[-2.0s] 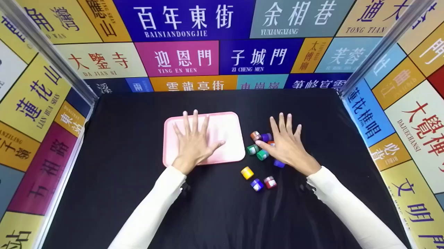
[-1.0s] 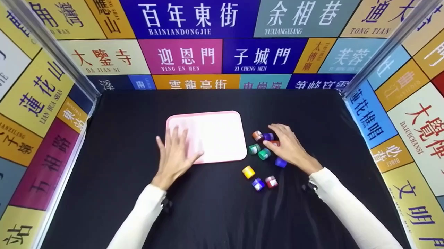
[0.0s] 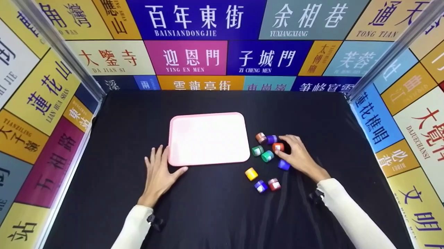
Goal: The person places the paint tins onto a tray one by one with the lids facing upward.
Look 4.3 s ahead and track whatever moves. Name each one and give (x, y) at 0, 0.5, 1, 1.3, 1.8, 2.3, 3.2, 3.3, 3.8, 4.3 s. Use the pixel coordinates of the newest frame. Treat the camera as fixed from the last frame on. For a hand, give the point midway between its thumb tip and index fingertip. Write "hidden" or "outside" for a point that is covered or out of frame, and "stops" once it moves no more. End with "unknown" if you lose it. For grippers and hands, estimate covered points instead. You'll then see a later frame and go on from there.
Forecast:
orange paint tin: (278, 147) (278, 147) (280, 146) (279, 142) (268, 140) (253, 140) (230, 144) (227, 145) (215, 149) (210, 151)
right hand: (281, 141) (282, 144) (283, 144) (282, 141) (271, 139) (257, 138) (233, 142) (230, 143) (220, 148) (213, 151)

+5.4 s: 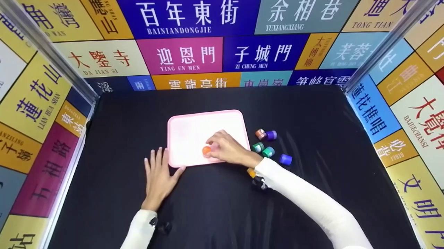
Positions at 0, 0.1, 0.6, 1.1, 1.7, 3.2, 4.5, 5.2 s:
purple paint tin: (271, 135) (271, 135) (271, 135) (271, 135) (271, 135) (269, 134) (266, 129) (243, 132)
right hand: (212, 146) (214, 145) (227, 143) (243, 136) (262, 132) (273, 133) (271, 127) (247, 130)

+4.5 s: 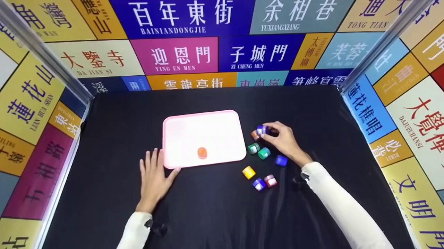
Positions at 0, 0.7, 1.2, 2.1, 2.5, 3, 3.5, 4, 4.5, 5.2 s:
purple paint tin: (262, 130) (239, 133) (225, 136) (208, 138) (203, 139) (196, 144) (191, 148) stops
right hand: (266, 128) (243, 131) (229, 135) (212, 136) (206, 139) (200, 143) (194, 147) (193, 147) (207, 140) (232, 131)

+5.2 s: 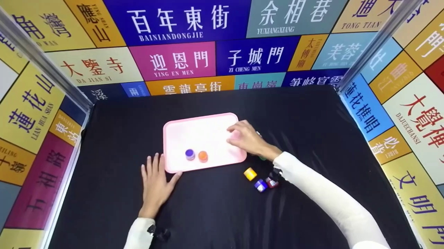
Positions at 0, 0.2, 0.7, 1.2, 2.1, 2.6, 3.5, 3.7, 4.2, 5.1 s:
brown paint tin: (256, 136) (256, 136) (256, 136) (256, 136) (257, 135) (257, 135) (247, 133) (242, 136) (231, 142) (217, 154)
right hand: (232, 133) (239, 131) (256, 129) (260, 132) (259, 133) (262, 134) (251, 132) (246, 135) (237, 142) (222, 150)

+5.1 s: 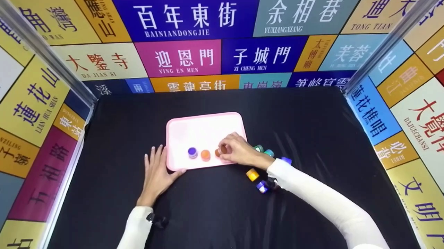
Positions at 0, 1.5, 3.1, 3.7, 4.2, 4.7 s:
right hand: (225, 150) (232, 146) (283, 152) (286, 157) stops

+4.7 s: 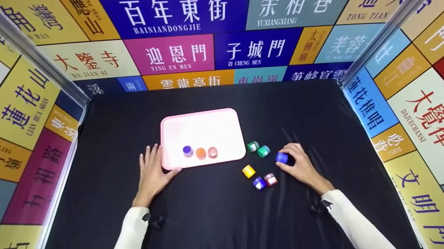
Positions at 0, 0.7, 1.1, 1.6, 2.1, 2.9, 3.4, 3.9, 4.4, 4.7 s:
blue paint tin: (282, 158) (280, 155) (276, 151) (268, 143) (255, 140) (234, 146) (227, 149) stops
right hand: (282, 155) (280, 153) (276, 148) (269, 141) (255, 138) (236, 144) (229, 146) (228, 148) (239, 144) (248, 144)

